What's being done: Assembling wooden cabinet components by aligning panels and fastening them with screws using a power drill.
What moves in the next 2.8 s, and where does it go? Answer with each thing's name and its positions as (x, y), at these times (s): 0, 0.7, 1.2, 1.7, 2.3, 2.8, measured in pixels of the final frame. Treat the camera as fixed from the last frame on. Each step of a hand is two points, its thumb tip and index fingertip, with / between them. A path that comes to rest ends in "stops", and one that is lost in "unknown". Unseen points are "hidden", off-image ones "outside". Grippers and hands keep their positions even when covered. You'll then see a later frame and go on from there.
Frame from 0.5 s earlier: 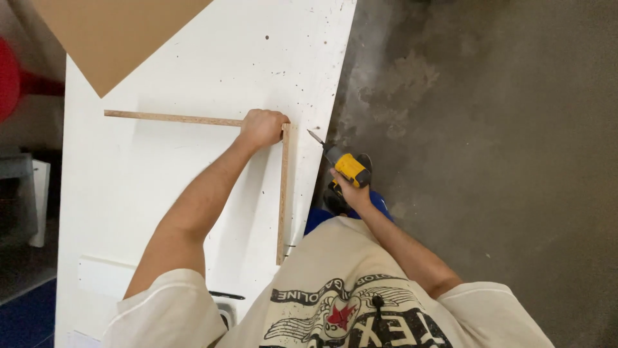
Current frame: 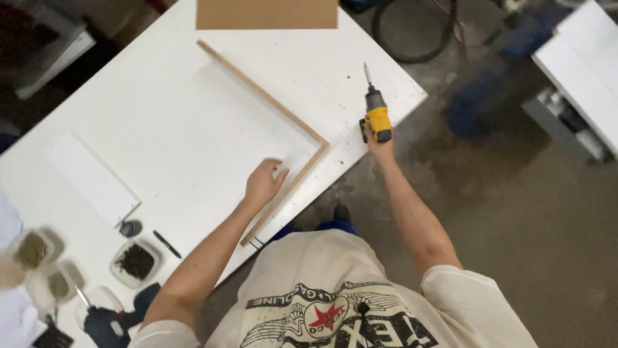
yellow and black cordless drill: (377, 118) (373, 100) stops
L-shaped white wooden panel assembly: (288, 114) (283, 114) (273, 108) (259, 115) (259, 115) (250, 128)
dark blue cordless drill: (111, 324) (111, 324) (111, 324) (120, 316) (102, 315) (112, 319)
left hand: (288, 172)/(282, 162) (267, 224)/(263, 218) (256, 227)/(247, 215) (118, 315)/(90, 328) (92, 321)/(70, 339) (167, 258)/(162, 257)
right hand: (366, 125)/(368, 117) (370, 125)/(389, 110) (300, 158)/(325, 152) (276, 167)/(283, 146) (232, 203)/(228, 188) (238, 242)/(239, 240)

